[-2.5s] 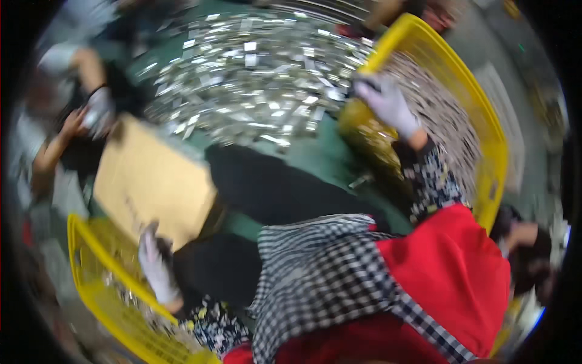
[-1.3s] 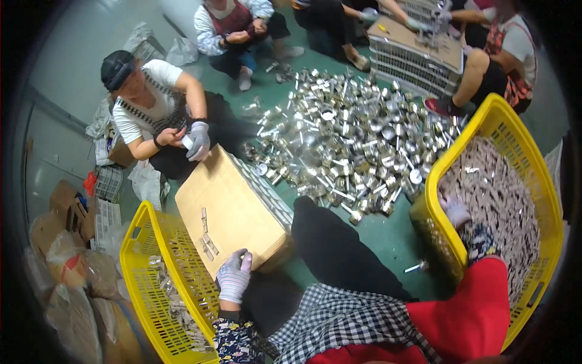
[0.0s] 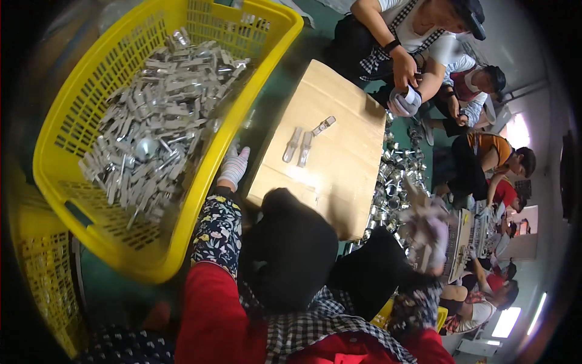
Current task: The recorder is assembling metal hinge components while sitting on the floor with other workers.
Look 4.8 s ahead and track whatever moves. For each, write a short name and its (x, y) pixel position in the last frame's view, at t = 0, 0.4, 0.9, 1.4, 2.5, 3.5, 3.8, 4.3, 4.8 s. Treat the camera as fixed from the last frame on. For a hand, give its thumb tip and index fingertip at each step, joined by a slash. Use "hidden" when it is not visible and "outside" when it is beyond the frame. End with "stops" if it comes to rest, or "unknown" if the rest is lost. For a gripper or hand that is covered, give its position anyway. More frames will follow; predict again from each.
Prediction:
handful of metal hinges: (420, 207) (344, 143) (325, 136) (316, 140) stops
metal cup with stem: hidden hidden (264, 101) (301, 110) hidden hidden hidden hidden hidden
left hand: (244, 149)/(235, 142) (239, 135)/(232, 129) (271, 140)/(270, 119) (306, 154)/(302, 128) (332, 155)/(332, 117) (303, 123)/(295, 114) (313, 132)/(306, 120) (334, 127)/(316, 109) (390, 88)/(377, 106)
right hand: (432, 219)/(424, 205) (334, 145)/(344, 133) (311, 163)/(340, 131) (320, 153)/(334, 141) (375, 243)/(379, 239) (322, 184)/(322, 181) (333, 157)/(345, 145) (391, 230)/(380, 216) (393, 285)/(387, 279)

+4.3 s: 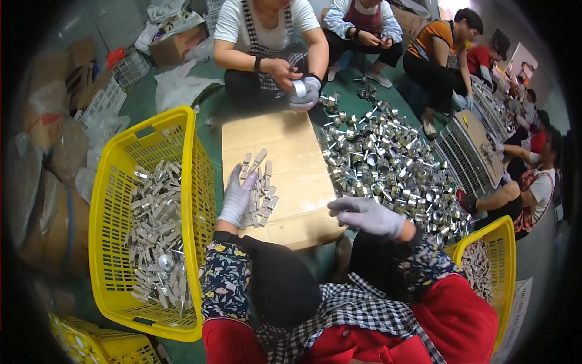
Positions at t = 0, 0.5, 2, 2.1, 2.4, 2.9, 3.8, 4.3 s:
flat metal hinge: hidden hidden hidden hidden hidden (269, 218) (326, 213) (322, 217)
left hand: (252, 173)/(241, 166) (276, 101)/(285, 120) (320, 226)/(326, 230) (321, 226)/(328, 232) (329, 233)/(331, 235) (323, 238)/(327, 233) (325, 233)/(329, 235) (327, 233)/(332, 239)
right hand: (342, 216)/(332, 208) (396, 253)/(389, 251) (371, 244)/(362, 236) (357, 243)/(350, 235) (286, 217)/(280, 208) (280, 217)/(278, 211) (339, 210)/(337, 208) (333, 213)/(331, 212)

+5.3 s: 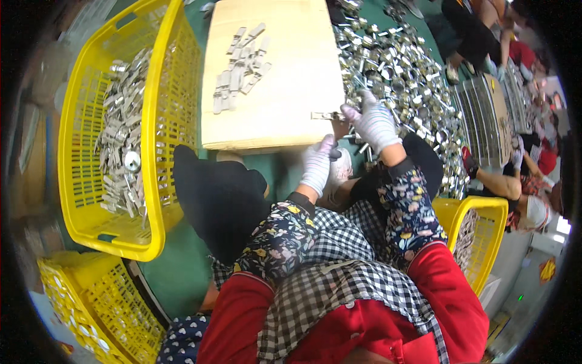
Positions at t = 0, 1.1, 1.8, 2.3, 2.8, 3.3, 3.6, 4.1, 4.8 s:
flat metal hinge: hidden hidden (268, 101) (332, 80) (326, 99) stops
left hand: (333, 137)/(335, 144) (330, 143)/(332, 139) (325, 137)/(323, 132) (328, 134)/(332, 144) stops
right hand: (345, 108)/(363, 92) (281, 79)/(276, 75) (287, 104)/(286, 97) (353, 88)/(347, 83) (340, 95)/(343, 93) (337, 94)/(338, 95) (338, 98)/(338, 96) (336, 97)/(341, 97) (345, 104)/(353, 110)

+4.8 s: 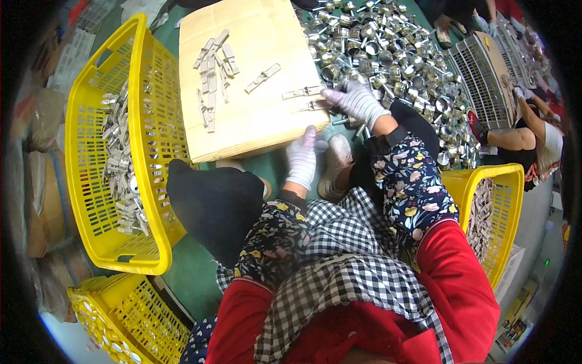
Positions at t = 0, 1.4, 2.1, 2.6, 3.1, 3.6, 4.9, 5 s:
flat metal hinge: (263, 77) (263, 77) (263, 77) (268, 81) (298, 70) (298, 77) stops
right hand: (323, 92)/(335, 96) (320, 103)/(327, 99) (327, 82)/(339, 77) (287, 73)/(282, 68) (311, 67)/(314, 66) (308, 71)/(308, 71) (309, 67)/(317, 51) (292, 67)/(292, 48)

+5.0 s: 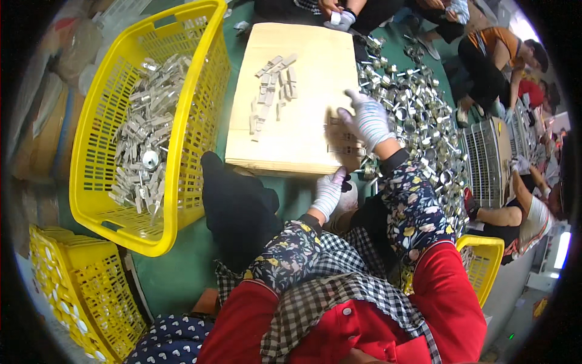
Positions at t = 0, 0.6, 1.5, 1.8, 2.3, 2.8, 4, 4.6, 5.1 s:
flat metal hinge: hidden hidden hidden hidden hidden hidden (259, 122) (336, 90) (338, 100)
left hand: (343, 167)/(346, 176) (354, 186)/(346, 176) (336, 170)/(339, 180) (337, 171)/(340, 181) (337, 171)/(341, 181) (338, 173)/(345, 174) (341, 186)/(348, 184) (342, 172)/(343, 180) (337, 173)/(341, 183)
right hand: (339, 112)/(345, 96) (299, 121)/(295, 108) (348, 109)/(347, 108) (347, 107)/(347, 109) (346, 109)/(351, 108) (315, 108)/(319, 93) (274, 118)/(281, 111) (345, 89)/(346, 90) (345, 97)/(346, 98)

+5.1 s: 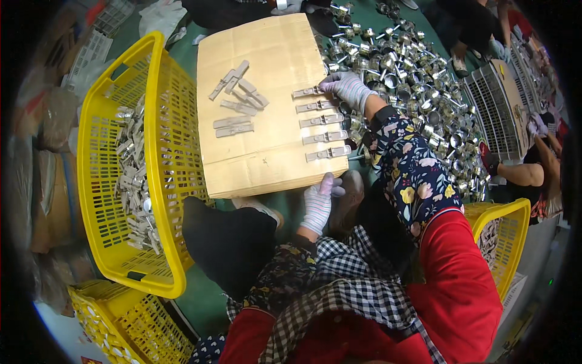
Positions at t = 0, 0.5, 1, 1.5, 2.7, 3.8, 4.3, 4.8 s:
flat metal hinge: (232, 121) (232, 121) (232, 121) (232, 121) (281, 102) (310, 79) (311, 78) hidden
left hand: (329, 174)/(337, 180) (328, 175)/(337, 182) (333, 172)/(342, 181) (354, 180)/(347, 167) (335, 172)/(339, 177) (331, 177)/(338, 181) (332, 176)/(339, 181) (353, 166)/(362, 172)
right hand: (319, 85)/(321, 85) (319, 88)/(320, 87) (325, 84)/(336, 78) (261, 127)/(259, 117) (296, 102)/(296, 94) (318, 74)/(322, 73) (327, 72)/(337, 64) (419, 159)/(419, 150)

